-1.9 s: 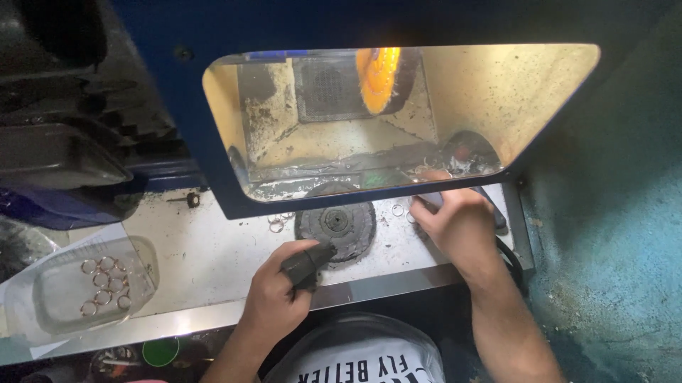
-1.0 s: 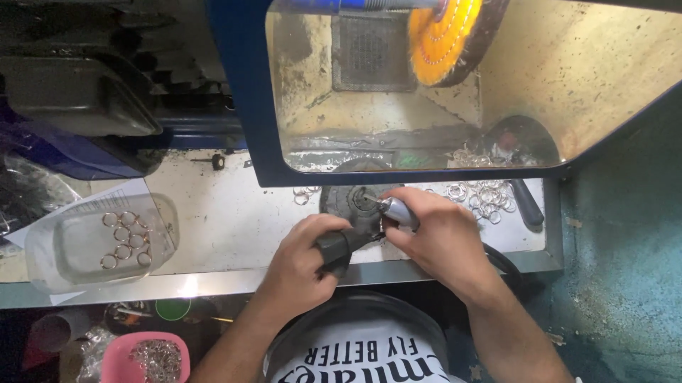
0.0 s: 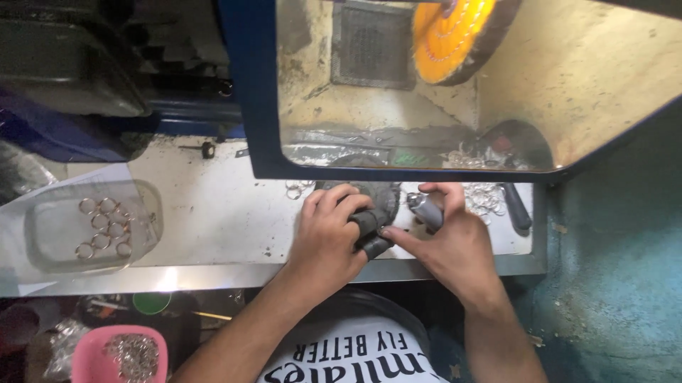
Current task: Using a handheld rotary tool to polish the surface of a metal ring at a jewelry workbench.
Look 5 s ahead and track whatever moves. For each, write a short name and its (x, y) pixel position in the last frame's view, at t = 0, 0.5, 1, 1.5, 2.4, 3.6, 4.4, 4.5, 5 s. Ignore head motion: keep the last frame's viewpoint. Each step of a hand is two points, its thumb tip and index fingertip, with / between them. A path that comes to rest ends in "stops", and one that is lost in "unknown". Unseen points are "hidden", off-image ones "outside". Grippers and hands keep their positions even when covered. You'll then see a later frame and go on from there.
gray handheld rotary tool: (428, 212) (443, 195) (449, 203) (425, 214) (425, 235) stops
right hand: (386, 234)/(424, 193) (429, 195)/(452, 189) (426, 202)/(457, 196) (401, 225)/(431, 198) (397, 240)/(413, 219) stops

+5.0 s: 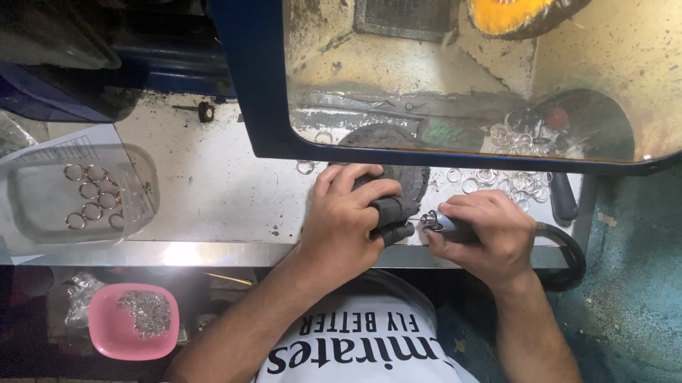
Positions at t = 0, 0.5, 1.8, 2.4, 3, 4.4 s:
gray handheld rotary tool: (451, 226) (449, 225) (453, 224) (453, 225) (451, 225) (504, 223)
left hand: (381, 226)/(393, 218) (381, 224)/(393, 217) (387, 224)/(396, 217) (384, 225)/(394, 219) (387, 224)/(393, 216) (413, 234)/(382, 219)
right hand: (422, 225)/(443, 207) (424, 225)/(441, 206) (425, 226)/(445, 205) (423, 227)/(444, 205) (422, 226)/(442, 207) (471, 218)/(510, 205)

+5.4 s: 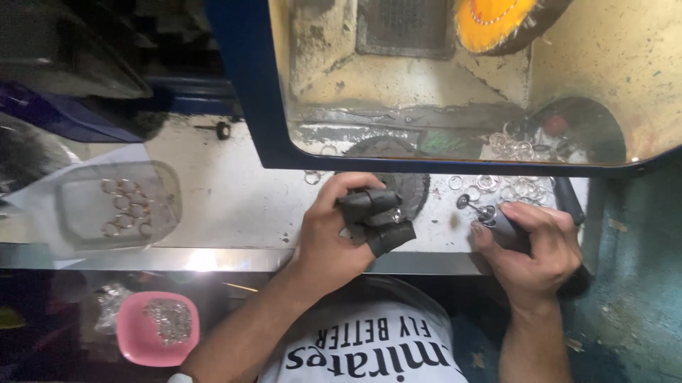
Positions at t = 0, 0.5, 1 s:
silver metal ring: (395, 215) (315, 189) hidden
left hand: (407, 232)/(386, 193) (296, 196)/(322, 179) (367, 240)/(343, 186)

